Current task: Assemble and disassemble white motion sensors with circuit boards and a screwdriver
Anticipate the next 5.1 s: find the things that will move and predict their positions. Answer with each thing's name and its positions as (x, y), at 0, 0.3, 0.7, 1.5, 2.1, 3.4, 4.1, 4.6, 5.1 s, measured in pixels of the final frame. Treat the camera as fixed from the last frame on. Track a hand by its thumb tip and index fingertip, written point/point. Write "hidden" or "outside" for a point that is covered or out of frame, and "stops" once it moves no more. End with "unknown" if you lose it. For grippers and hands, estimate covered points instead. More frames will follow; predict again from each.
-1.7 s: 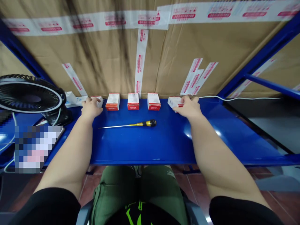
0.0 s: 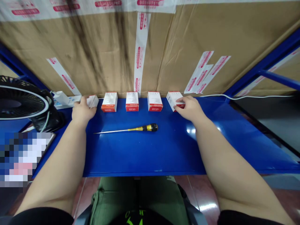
red and white carton: (92, 101) (100, 101) (118, 100) (114, 97) (142, 115) (135, 116) (137, 113) (135, 113) (131, 115)
yellow and black screwdriver: (135, 129) (135, 129) (133, 130) (197, 141) stops
right hand: (173, 107)/(173, 103) (172, 105)/(174, 101) (139, 132)/(133, 126) (178, 119)/(178, 120) (140, 132)/(140, 106) (144, 117)/(144, 118) (160, 103)/(161, 107) (153, 108)/(162, 106) unknown

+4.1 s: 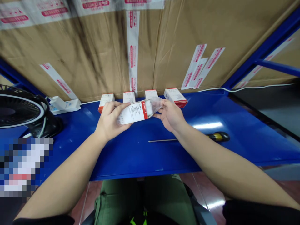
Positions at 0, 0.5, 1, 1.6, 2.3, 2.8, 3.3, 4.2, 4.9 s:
red and white carton: (133, 112) (131, 113) (127, 115) (130, 129) (130, 129) (130, 129) (130, 129) (130, 124) (132, 118)
white motion sensor: (150, 107) (149, 108) (147, 109) (144, 111) (141, 112) (149, 107) (167, 123) (163, 124) (163, 124)
clear plastic bag: (156, 104) (155, 106) (153, 107) (150, 108) (133, 109) (95, 93) (118, 105) (158, 103) (150, 114)
left hand: (129, 121)/(130, 104) (129, 122)/(128, 104) (128, 126)/(126, 108) (138, 122)/(135, 113) (126, 104)/(118, 110) (86, 93)/(87, 95) (104, 98)/(99, 102) (131, 133)/(133, 115) (134, 126)/(133, 110)
right hand: (157, 100)/(158, 104) (149, 106)/(158, 103) unknown

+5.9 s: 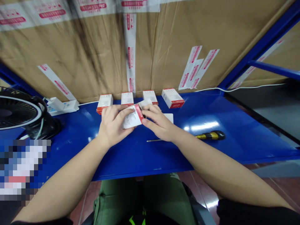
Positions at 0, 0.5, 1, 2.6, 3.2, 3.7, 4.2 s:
red and white carton: (131, 117) (132, 120) (132, 118) (86, 91) (86, 106) (87, 104) (85, 104)
left hand: (133, 123)/(133, 110) (134, 125)/(135, 109) (130, 124)/(136, 112) (99, 106)/(88, 87) (92, 111)/(83, 109) (92, 114)/(83, 107) (93, 113)/(84, 105)
right hand: (140, 120)/(136, 122) (144, 119)/(150, 107) (142, 120)/(143, 111) (145, 120)/(142, 112) (152, 114)/(152, 109) (153, 116)/(154, 112) (153, 118)/(154, 113)

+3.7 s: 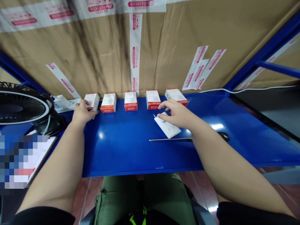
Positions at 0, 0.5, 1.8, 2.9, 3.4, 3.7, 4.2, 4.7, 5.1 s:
red and white carton: (177, 97) (177, 97) (179, 98) (182, 98) (182, 98) (178, 98) (181, 97) (184, 99) (184, 99)
red and white carton: (108, 103) (108, 103) (115, 101) (113, 101) (115, 101) (113, 103) stops
red and white carton: (153, 99) (153, 99) (153, 99) (157, 97) (159, 98) (160, 99) (160, 99) (159, 97) (160, 97)
left hand: (96, 112)/(88, 106) (97, 111)/(89, 103) (114, 110)/(115, 105) (130, 114)/(135, 105) (117, 107)/(119, 96) (99, 107)/(97, 102) (110, 108)/(112, 102) (114, 110)/(114, 102) (128, 110)/(133, 103)
right hand: (156, 116)/(157, 112) (156, 117)/(157, 113) (175, 104)/(177, 100) (150, 109)/(149, 112) (159, 103)/(155, 104) (172, 103)/(174, 98) (175, 102)/(179, 97) (152, 106)/(150, 106) (157, 105)/(151, 105)

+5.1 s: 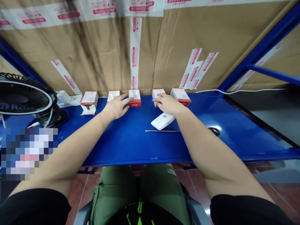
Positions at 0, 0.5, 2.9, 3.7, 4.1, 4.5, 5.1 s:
yellow and black screwdriver: (179, 131) (179, 131) (179, 131) (179, 131) (189, 133) (184, 129) (167, 113)
white motion sensor: (163, 121) (163, 121) (163, 121) (140, 118) (132, 111) (129, 121) (124, 120)
left hand: (127, 106)/(132, 99) (136, 103)/(140, 102) unknown
right hand: (155, 103)/(150, 102) (157, 103)/(151, 101) (177, 127)/(177, 124) (147, 118)/(146, 106) (197, 133)/(194, 129) (188, 130)/(186, 132) (168, 115)/(173, 120)

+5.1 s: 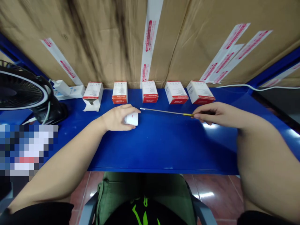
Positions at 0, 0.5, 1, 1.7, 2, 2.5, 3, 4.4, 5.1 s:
yellow and black screwdriver: (188, 114) (186, 123) (186, 122) (189, 119) (187, 119) (186, 119) (186, 119) (184, 120) (190, 118)
left hand: (133, 127)/(140, 115) (135, 127)/(143, 120) (136, 127)/(143, 120) (140, 127)/(145, 119) (140, 125)/(145, 117) (139, 126)/(143, 117) (139, 125)/(143, 117) (139, 125)/(143, 118) (139, 125)/(142, 114)
right hand: (188, 116)/(191, 121) (187, 124)/(188, 125) (186, 123)/(189, 126) (185, 121)/(195, 120) (185, 120)/(186, 121) (184, 120)/(188, 122) (182, 119)/(181, 121) (177, 121)/(181, 123) (183, 120)/(190, 120)

